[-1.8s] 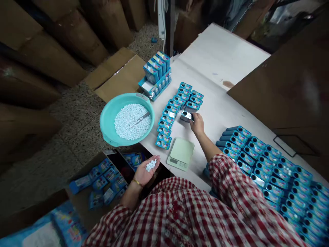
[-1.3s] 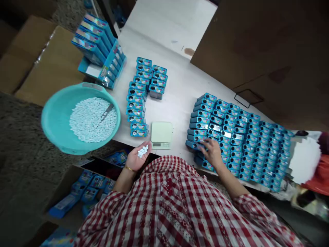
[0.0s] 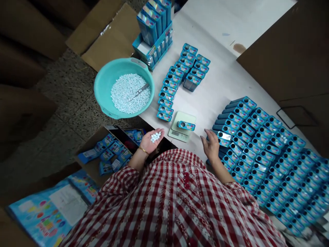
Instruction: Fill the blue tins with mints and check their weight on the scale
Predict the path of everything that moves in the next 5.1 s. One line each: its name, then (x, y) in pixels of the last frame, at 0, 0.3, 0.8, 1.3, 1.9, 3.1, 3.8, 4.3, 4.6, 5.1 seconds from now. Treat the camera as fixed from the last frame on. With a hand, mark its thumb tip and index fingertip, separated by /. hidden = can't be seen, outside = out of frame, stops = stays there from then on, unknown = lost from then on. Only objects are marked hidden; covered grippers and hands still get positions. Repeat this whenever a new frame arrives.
handful of white mints: (155, 137) (155, 137) (159, 137) (172, 129) (174, 129) (162, 150) (167, 144) (161, 143) (158, 140) (165, 139)
left hand: (154, 131)/(159, 128) (154, 132)/(158, 129) (159, 133)/(163, 129) (173, 122)/(177, 121) (175, 123)/(177, 123) (166, 142)/(170, 143) (167, 138)/(171, 138) (161, 137)/(165, 136) (158, 135)/(162, 132) (166, 134)/(171, 130)
right hand: (202, 137)/(204, 129) (202, 134)/(205, 127) (192, 132)/(197, 123) (185, 137)/(176, 130) (194, 133)/(194, 126) (169, 151)/(166, 150) (182, 132)/(178, 129) (200, 128)/(196, 125) (208, 125)/(206, 122) (176, 140)/(172, 134)

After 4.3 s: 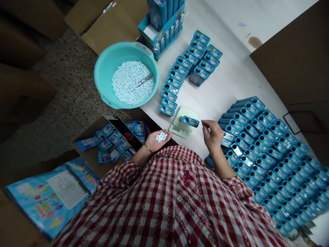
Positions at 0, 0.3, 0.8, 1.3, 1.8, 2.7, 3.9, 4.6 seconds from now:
blue mint tin: (189, 121) (189, 121) (189, 121) (189, 121) (189, 121) (188, 121) (194, 80) (194, 80)
blue mint tin: hidden hidden hidden hidden hidden hidden (204, 136) (189, 123)
handful of white mints: (161, 137) (159, 134) (166, 134) (170, 132) (157, 130) (168, 131) (163, 131) (151, 130)
left hand: (162, 132)/(166, 131) (159, 129)/(164, 127) (168, 128)/(173, 125) (172, 126)/(177, 124) (158, 125)/(161, 123) (169, 125)/(172, 125) (164, 125)/(168, 125) (151, 124)/(154, 123)
right hand: (204, 125)/(201, 122) (213, 123)/(211, 120) (178, 136)/(174, 129) (185, 128)/(181, 126) (208, 120)/(207, 119) (186, 126)/(188, 115) (211, 140)/(207, 138) (209, 129)/(209, 125)

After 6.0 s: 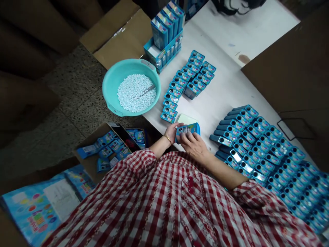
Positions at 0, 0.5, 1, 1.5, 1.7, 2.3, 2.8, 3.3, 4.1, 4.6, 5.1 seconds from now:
blue mint tin: (188, 132) (191, 134) (194, 133) (193, 133) (195, 130) (189, 129) (189, 129) (189, 129) (190, 130) (191, 132) (190, 128)
handful of white mints: hidden hidden hidden (182, 130) (177, 130) (160, 141) (158, 141) (167, 144) (176, 130) (176, 131) (168, 133)
left hand: (178, 123)/(183, 124) (184, 125)/(187, 126) (187, 126)/(191, 127) (185, 124)/(188, 125) (179, 124)/(182, 123) (161, 135)/(165, 134) (159, 136)/(163, 134) (168, 138)/(173, 137) (178, 124)/(180, 124) (179, 125)/(182, 124) (168, 128)/(171, 127)
right hand: (183, 144)/(176, 139) (188, 144)/(179, 138) (189, 145)/(180, 138) (199, 137)/(198, 130) (198, 134)/(201, 129) (204, 137)/(209, 128) (203, 139)/(206, 133) (184, 144)/(183, 135) (189, 138)/(182, 130) (191, 142)/(183, 134) (192, 131)/(194, 127)

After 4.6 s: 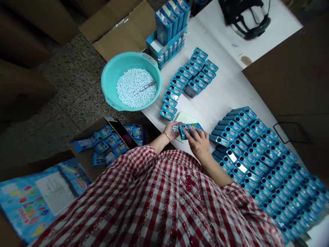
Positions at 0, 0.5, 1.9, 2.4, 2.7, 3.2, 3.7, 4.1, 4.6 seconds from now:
handful of white mints: (175, 128) (166, 131) (158, 133) (161, 133) (166, 131) (172, 129) (163, 133) (156, 132) (138, 111)
left hand: (178, 123)/(182, 122) (167, 125)/(170, 125) (158, 128)/(162, 126) (161, 128)/(164, 126) (167, 125)/(171, 124) (175, 123)/(177, 123) (164, 127)/(166, 127) (156, 127)/(158, 125) (133, 104)/(138, 102)
right hand: (190, 140)/(182, 132) (191, 130)/(193, 125) (193, 136)/(200, 128) (191, 135)/(196, 126) (188, 133)/(189, 125) (190, 137)/(187, 127) (189, 130)/(191, 125) (204, 134)/(211, 126) (198, 133)/(205, 123)

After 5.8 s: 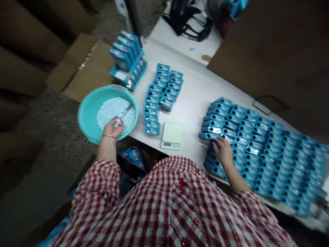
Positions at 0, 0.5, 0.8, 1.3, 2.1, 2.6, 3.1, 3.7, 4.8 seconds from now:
blue mint tin: (209, 136) (200, 138) (173, 137) (176, 137) (176, 137) (187, 145) (193, 146) (195, 143) (197, 145)
handful of white mints: (118, 123) (144, 145) (150, 150) (159, 148) (173, 145) (175, 142) (180, 141) (170, 147) (172, 146)
pale green digital scale: (172, 136) (172, 136) (172, 136) (173, 137) (193, 145) stops
left hand: (120, 118)/(118, 118) (143, 140)/(144, 139) (150, 145)/(151, 144) (165, 138)/(164, 137) (174, 141)/(176, 142) (176, 136)/(178, 137) (181, 136)/(183, 137) (170, 142)/(173, 142) (172, 140)/(174, 140)
right hand: (214, 144)/(213, 139) (204, 141)/(202, 140) (174, 142)/(172, 141) unknown

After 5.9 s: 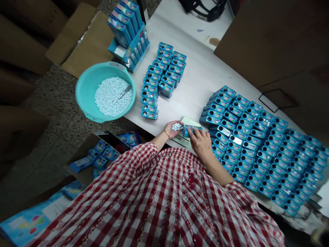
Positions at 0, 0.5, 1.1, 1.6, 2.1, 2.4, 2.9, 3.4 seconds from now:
blue mint tin: (191, 131) (191, 131) (192, 132) (192, 132) (192, 132) (186, 121) (163, 95) (163, 95)
handful of white mints: (176, 126) (170, 127) (161, 132) (160, 132) (158, 131) (155, 133) (154, 131) (158, 132)
left hand: (177, 121)/(179, 122) (170, 122)/(173, 122) (161, 127)/(163, 127) (160, 127)/(163, 126) (158, 126)/(161, 125) (154, 127)/(157, 125) (154, 127)/(157, 125) (159, 127)/(161, 125)
right hand: (191, 137)/(186, 128) (192, 135)/(196, 130) (208, 144)/(211, 138) (198, 143)/(207, 134) (192, 139)/(198, 129) (187, 124)/(189, 118) (196, 112)/(195, 106) (202, 128)/(198, 127)

